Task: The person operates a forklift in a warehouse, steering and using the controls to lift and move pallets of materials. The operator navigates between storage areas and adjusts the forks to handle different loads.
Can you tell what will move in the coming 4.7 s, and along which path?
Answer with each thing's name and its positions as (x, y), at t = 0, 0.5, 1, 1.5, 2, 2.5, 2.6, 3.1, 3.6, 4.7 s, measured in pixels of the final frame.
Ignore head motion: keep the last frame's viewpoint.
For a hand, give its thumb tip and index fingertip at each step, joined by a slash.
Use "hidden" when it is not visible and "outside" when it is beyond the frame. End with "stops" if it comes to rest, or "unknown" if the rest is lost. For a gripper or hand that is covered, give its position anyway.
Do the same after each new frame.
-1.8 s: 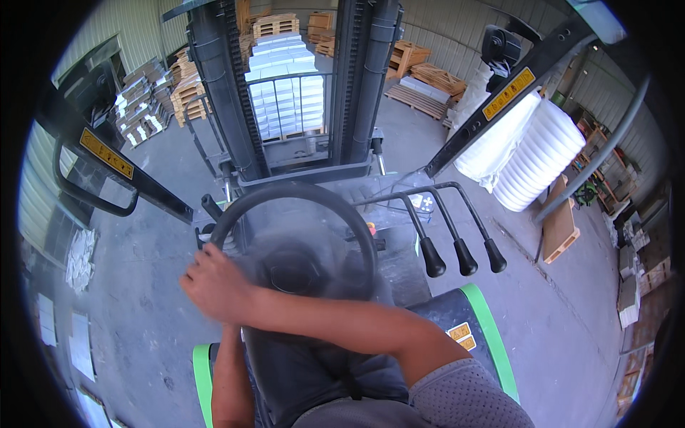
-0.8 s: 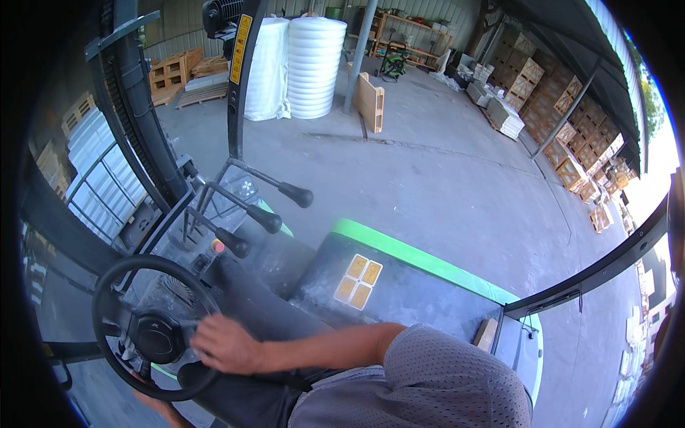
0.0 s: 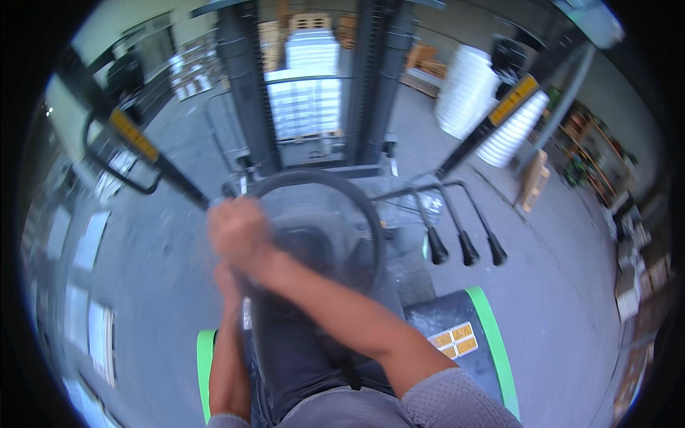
black steering wheel: (305, 244) (396, 233) (413, 219) (401, 224) (323, 269) (290, 261) (288, 257) (290, 292) (286, 306) (285, 396)
wooden pallet stacked with white boxes: (304, 105) (309, 119) (316, 121) (308, 118) (279, 118) (276, 110) (278, 107) (283, 124) (293, 127) (304, 193)
left hand: (237, 255)/(243, 259) (317, 231)/(321, 243) (337, 215)/(340, 228) (321, 223)/(325, 233) (246, 274)/(252, 278) (223, 271)/(227, 276) (223, 270)/(226, 274) (219, 287)/(224, 294) (213, 299)/(218, 315) (189, 345)/(200, 354)
right hand: (217, 221)/(221, 225) (383, 146)/(382, 141) (375, 146)/(374, 141) (403, 288)/(400, 281) (353, 190)/(356, 183) (218, 316)/(215, 308) (250, 335)/(246, 326) (304, 211)/(309, 204) (208, 364)/(208, 359) outside

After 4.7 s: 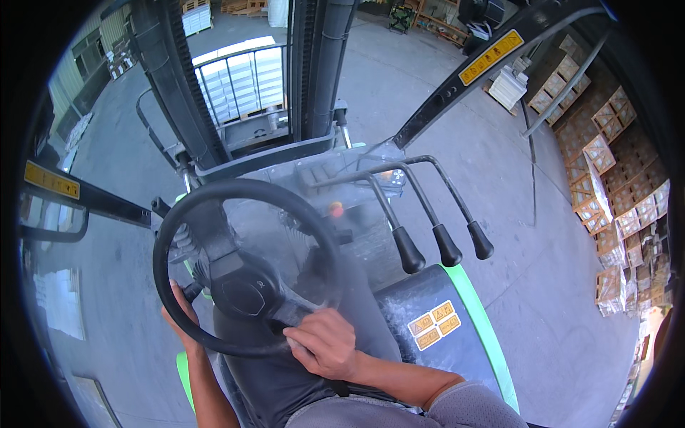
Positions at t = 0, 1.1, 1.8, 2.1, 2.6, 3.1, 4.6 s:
black steering wheel: (247, 269) (192, 253) (179, 309) (168, 321) (141, 321) (154, 295) (157, 307)
wooden pallet stacked with white boxes: (242, 81) (174, 122) (124, 180) (106, 192) (79, 210) (95, 186) (97, 194)
left hand: (171, 279)/(182, 293) (159, 269)/(165, 275) (139, 280)/(148, 283) (125, 298)/(143, 300) (232, 346)/(238, 352) (231, 339)/(236, 338) (258, 336)/(260, 337)
right hand: (291, 337)/(289, 328) (222, 308)/(215, 302) (209, 365)/(200, 362) (183, 381)/(174, 378) (104, 260)/(104, 256) (164, 355)/(155, 349) (147, 360)/(139, 354)

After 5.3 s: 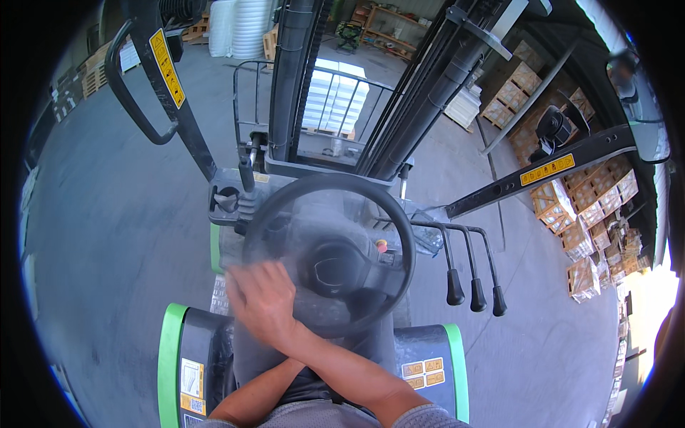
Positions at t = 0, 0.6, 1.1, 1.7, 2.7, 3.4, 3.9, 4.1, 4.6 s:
black steering wheel: (330, 257) (323, 264) (353, 267) (316, 275) (245, 299) (408, 328) (326, 196) stops
black-knobbed hydraulic lever: (454, 288) (454, 288) (454, 288) (454, 288) (454, 288) (454, 288) (454, 288) (431, 136) (433, 136)
wooden pallet stacked with white boxes: (334, 98) (322, 96) (366, 94) (311, 98) (198, 131) (450, 169) (383, 35) (369, 46) (373, 53)
left hand: (317, 339)/(317, 331) (325, 338)/(322, 329) (319, 333)/(331, 330) (317, 344)/(318, 345) (208, 288)/(226, 296) (273, 264)/(282, 272) (299, 102)/(298, 118) (299, 101)/(302, 115) (315, 93)/(314, 106)
right hand: (232, 277)/(234, 267) (226, 228)/(228, 219) (242, 247)/(244, 237) (289, 355)/(289, 348) (228, 200)/(237, 193) (375, 250)/(383, 244) (393, 92)/(401, 85) (427, 127)/(429, 122) (428, 124)/(430, 120)

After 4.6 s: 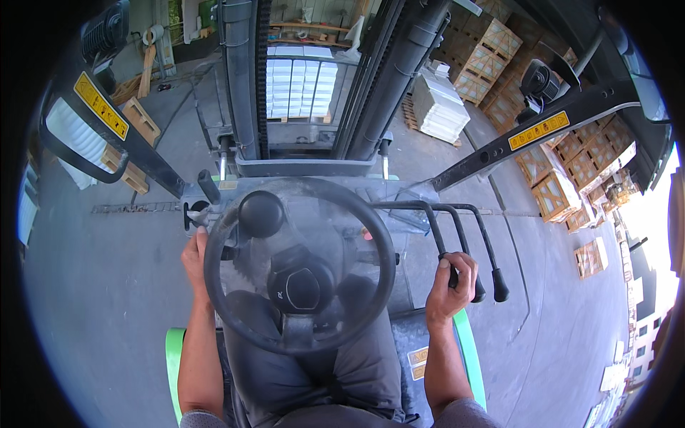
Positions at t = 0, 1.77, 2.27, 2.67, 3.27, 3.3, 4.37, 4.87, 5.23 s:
black steering wheel: (299, 267) (299, 267) (299, 267) (299, 267) (299, 267) (299, 267) (299, 267) (299, 267) (200, 394)
black-knobbed hydraulic lever: (451, 272) (458, 216) (457, 218) (451, 260) (452, 269) stops
black-knobbed hydraulic lever: (477, 289) (477, 289) (477, 289) (477, 289) (486, 212) (487, 210) (485, 241) (480, 276) (480, 276)
wooden pallet stacked with white boxes: (300, 85) (333, 90) (364, 103) (399, 102) (390, 93) (390, 93) (304, 71) stops
left hand: (199, 228)/(209, 248) (233, 238)/(244, 252) (253, 232)/(266, 243) (273, 233)/(282, 243) (276, 230)/(283, 240) (277, 230)/(283, 239) (271, 281)/(278, 279) (202, 301)/(212, 305) (164, 320)/(177, 329)
right hand: (443, 262)/(449, 258) (463, 206)/(466, 203) (467, 201)/(470, 197) (487, 252)/(494, 246) (509, 198)/(511, 200) (509, 196)/(511, 198) (527, 246)/(528, 245) (400, 325)/(424, 290) (137, 319)/(130, 302)

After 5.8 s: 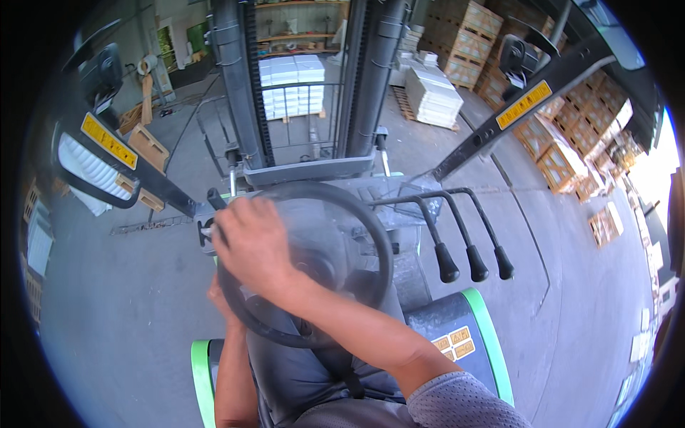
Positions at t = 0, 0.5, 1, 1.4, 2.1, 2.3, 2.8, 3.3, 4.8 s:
black steering wheel: (304, 265) (376, 336) outside outside outside hidden hidden outside hidden
black-knobbed hydraulic lever: (446, 263) (446, 263) (446, 263) outside (470, 330) stops
left hand: (228, 272)/(231, 269) (249, 328)/(252, 331) outside outside outside outside unknown
right hand: (220, 231)/(223, 222) (284, 298)/(299, 292) outside outside unknown

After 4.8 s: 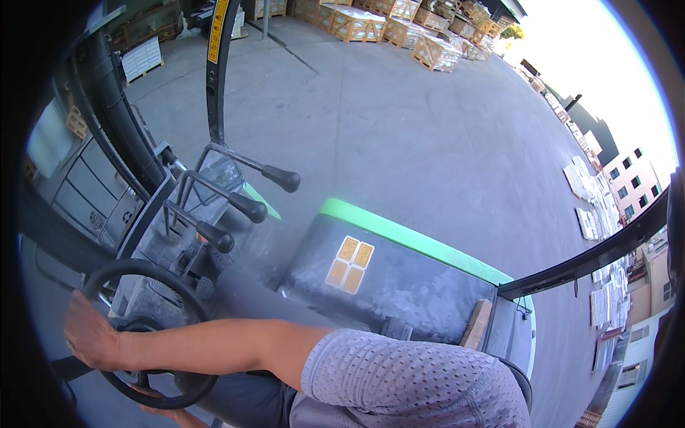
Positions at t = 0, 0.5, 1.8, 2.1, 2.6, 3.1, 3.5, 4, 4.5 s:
black steering wheel: (147, 335) (144, 189) (95, 253) (94, 254) (100, 247) (96, 253) (100, 247) (94, 254) (94, 252)
left hand: (132, 384)/(135, 383) (126, 226)/(123, 227) (91, 275)/(95, 275) stops
right hand: (72, 344)/(73, 334) (136, 128)/(139, 126) (85, 270)/(86, 269) (99, 258)/(99, 257) (81, 242)/(83, 239) (100, 257)/(101, 255) (79, 250)/(80, 248) (98, 257)/(99, 255) (98, 249)/(99, 247)

